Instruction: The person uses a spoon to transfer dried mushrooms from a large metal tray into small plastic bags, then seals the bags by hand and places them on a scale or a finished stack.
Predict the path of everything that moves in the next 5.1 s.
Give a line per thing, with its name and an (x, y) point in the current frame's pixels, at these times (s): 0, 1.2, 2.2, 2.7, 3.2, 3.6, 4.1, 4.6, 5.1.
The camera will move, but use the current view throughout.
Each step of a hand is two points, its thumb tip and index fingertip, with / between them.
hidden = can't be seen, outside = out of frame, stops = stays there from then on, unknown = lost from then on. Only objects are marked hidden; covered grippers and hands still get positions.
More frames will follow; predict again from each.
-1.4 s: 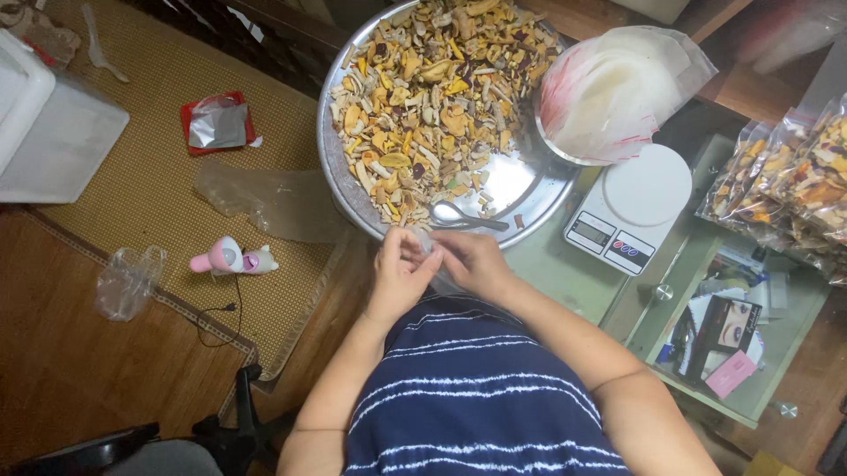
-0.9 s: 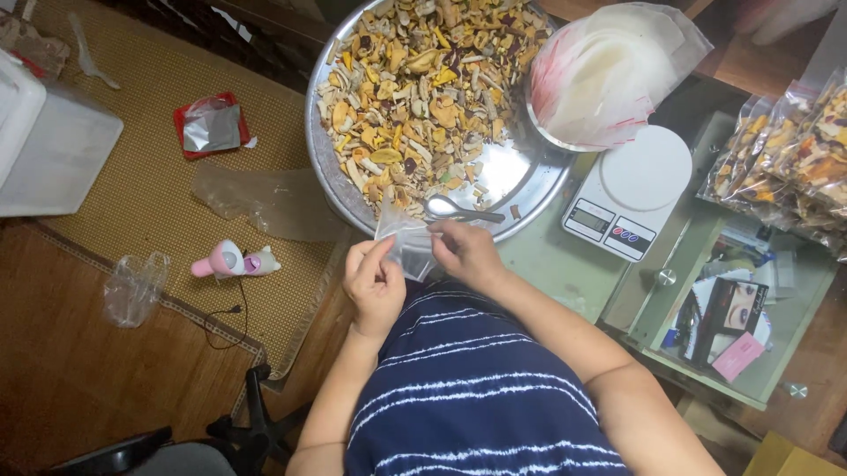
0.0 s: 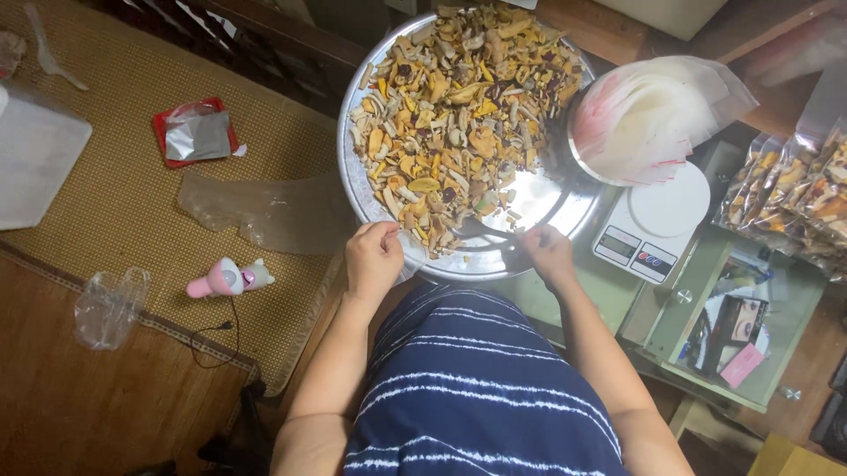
metal spoon: (492, 234) (492, 201) (522, 187) (523, 167) (506, 188) (512, 205) (550, 183) (504, 182) (511, 198)
small clear zip bag: (406, 259) (429, 233) (419, 229) (411, 231) (440, 226) (453, 232) (420, 232) (411, 229) (444, 223)
left hand: (389, 240)/(400, 232) (406, 215)/(417, 204) (398, 211)/(405, 192) (382, 221)/(392, 200) (421, 211)/(429, 189) (444, 205)/(451, 187) (397, 217)/(405, 194) (383, 217)/(392, 191) (425, 209)/(431, 184)
right hand: (526, 238)/(527, 237) (523, 193)/(514, 189) (552, 204)/(542, 192) (530, 176)/(525, 168) (537, 191)/(526, 188) (543, 207)/(531, 201) (567, 199)/(563, 188) (510, 197)/(505, 192) (549, 201)/(540, 196)

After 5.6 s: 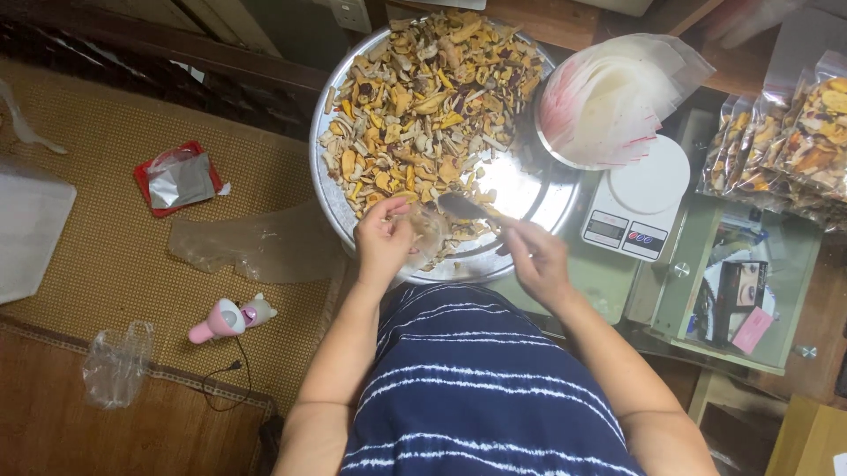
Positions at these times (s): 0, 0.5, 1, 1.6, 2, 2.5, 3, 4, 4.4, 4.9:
metal spoon: (476, 212) (506, 218) (481, 223) (447, 228) (527, 189) (479, 218) (498, 213) (503, 232) (480, 227) (471, 226)
small clear zip bag: (423, 235) (376, 249) (411, 242) (431, 244) (403, 244) (397, 242) (420, 239) (395, 243) (403, 244) (420, 243)
left hand: (402, 223)/(405, 200) (347, 241)/(349, 216) (389, 232)/(391, 205) (408, 227)/(413, 202) (378, 233)/(379, 206) (373, 233)/(372, 206) (401, 231)/(402, 202) (371, 232)/(368, 206) (380, 233)/(379, 206) (404, 232)/(403, 203)
right hand: (509, 232)/(495, 217) (524, 229)/(517, 221) (508, 215)/(502, 211) (473, 243)/(459, 229) (545, 203)/(542, 190) (499, 218)/(493, 214) (529, 211)/(516, 205) (523, 243)/(517, 237) (513, 226)/(504, 224) (501, 228)/(488, 222)

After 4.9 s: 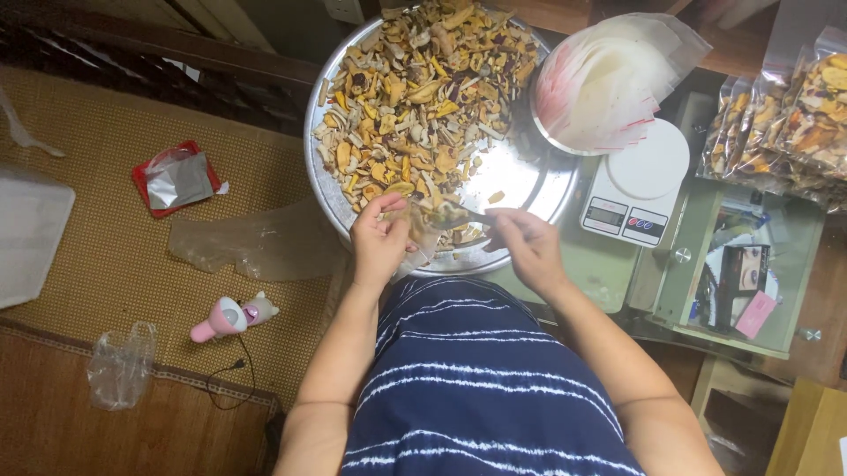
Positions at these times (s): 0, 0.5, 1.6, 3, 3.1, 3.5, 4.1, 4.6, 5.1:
metal spoon: (468, 217) (528, 185) (488, 205) (474, 208) (471, 212) (495, 201) (448, 208) (513, 171) (469, 213)
small clear zip bag: (418, 235) (401, 236) (411, 235) (403, 236) (402, 236) (414, 235) (411, 236) (391, 237) (396, 235)
left hand: (402, 225)/(401, 196) (378, 226)/(374, 198) (390, 225)/(385, 195) (378, 228)/(374, 199) (379, 227)/(374, 198) (392, 227)/(387, 198) (387, 227)/(382, 196) (367, 227)/(362, 201) (373, 226)/(368, 199)
right hand: (499, 218)/(486, 212) (547, 205)/(542, 191) (522, 204)/(513, 202) (492, 207)/(486, 203) (494, 208)/(488, 207) (527, 198)/(517, 197) (486, 227)/(475, 215) (527, 185)/(526, 174) (497, 209)/(489, 208)

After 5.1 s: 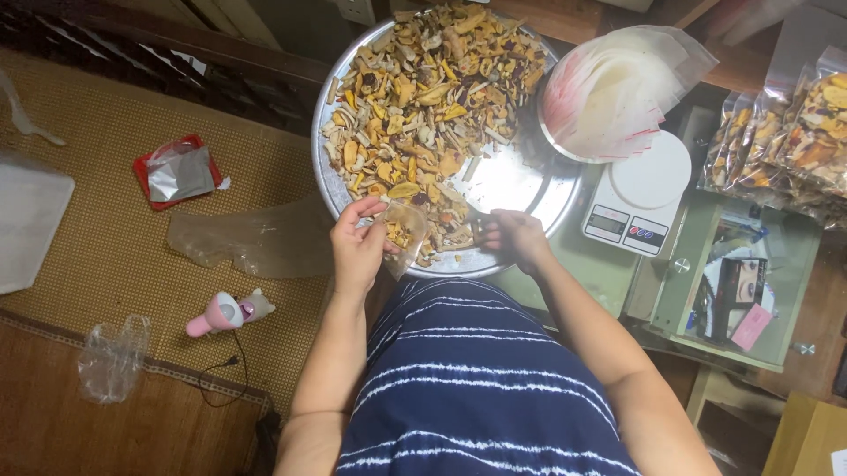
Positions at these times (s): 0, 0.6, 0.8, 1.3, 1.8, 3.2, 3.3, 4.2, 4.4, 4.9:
metal spoon: (474, 216) (482, 218) (450, 217) (535, 177) (468, 223) (481, 224) (477, 226) hidden hidden (492, 216)
small clear zip bag: (402, 235) (424, 238) (423, 239) (403, 237) (405, 237) (371, 241) (383, 254) (460, 237) (459, 250) (467, 263)
left hand: (379, 226)/(375, 198) (407, 227)/(404, 197) (404, 227)/(402, 196) (380, 226)/(374, 198) (382, 228)/(377, 198) (343, 219)/(353, 169) (368, 233)/(384, 186) (427, 216)/(441, 212) (436, 222)/(457, 228) (470, 256)/(474, 240)
right hand: (502, 213)/(494, 212) (514, 218)/(502, 214) (487, 241)/(474, 226) (542, 201)/(543, 188) (496, 223)/(487, 220) (501, 233)/(499, 229) (500, 248)/(501, 239) (486, 234)/(486, 232) (494, 245)/(494, 247) (491, 247)/(500, 236)

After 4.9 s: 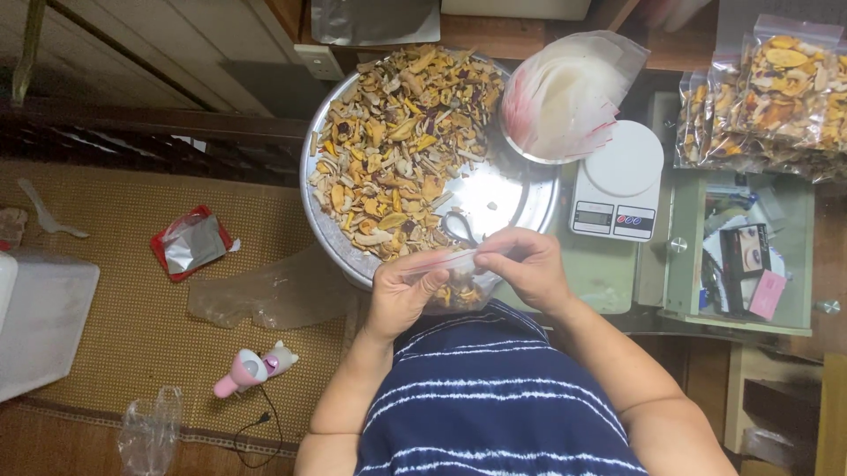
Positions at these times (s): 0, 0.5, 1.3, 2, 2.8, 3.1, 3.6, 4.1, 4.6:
small clear zip bag: (453, 280) (460, 290) (465, 294) (462, 291) (464, 289) (464, 289) (463, 289) (461, 286) (458, 282)
left hand: (452, 273)/(454, 258) (460, 290)/(453, 274) (464, 291)/(459, 283) (458, 285)/(453, 277) (462, 282)/(459, 271) (462, 282)/(459, 269) (464, 280)/(459, 269) (462, 274)/(458, 264) (452, 269)/(447, 262)
right hand: (472, 262)/(479, 250) (475, 284)/(479, 267) (472, 285)/(475, 280) (483, 283)/(482, 274) (475, 274)/(473, 267) (478, 272)/(474, 268) (471, 274)/(471, 270) (470, 270)/(473, 272) (484, 270)/(481, 259)

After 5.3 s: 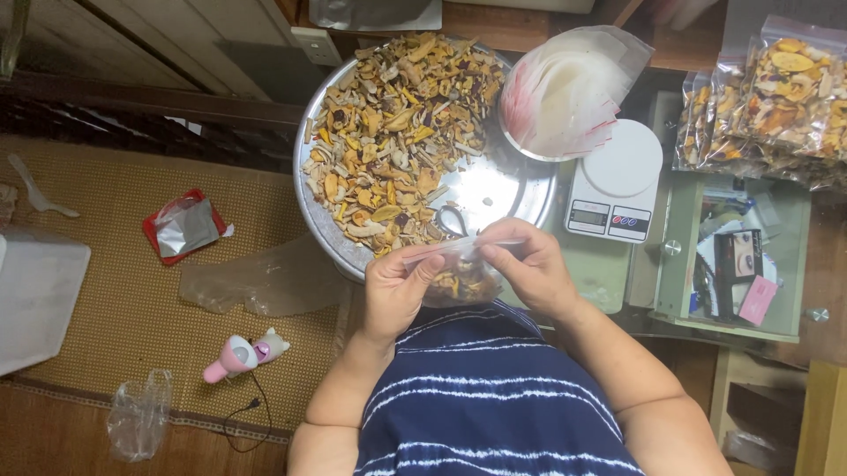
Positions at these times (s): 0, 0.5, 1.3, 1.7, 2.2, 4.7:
small clear zip bag: (461, 272) (459, 272) (462, 275) (464, 278) (468, 274) (623, 159)
left hand: (444, 259)/(447, 251) (452, 267)/(451, 255) (456, 269)/(454, 255) (460, 272)/(457, 262) (464, 262)/(463, 256) unknown
right hand: (481, 249)/(477, 244) (475, 261)/(475, 252) (476, 264)/(477, 255) (474, 268)/(474, 262) (471, 263)/(471, 260) (622, 186)/(634, 181)

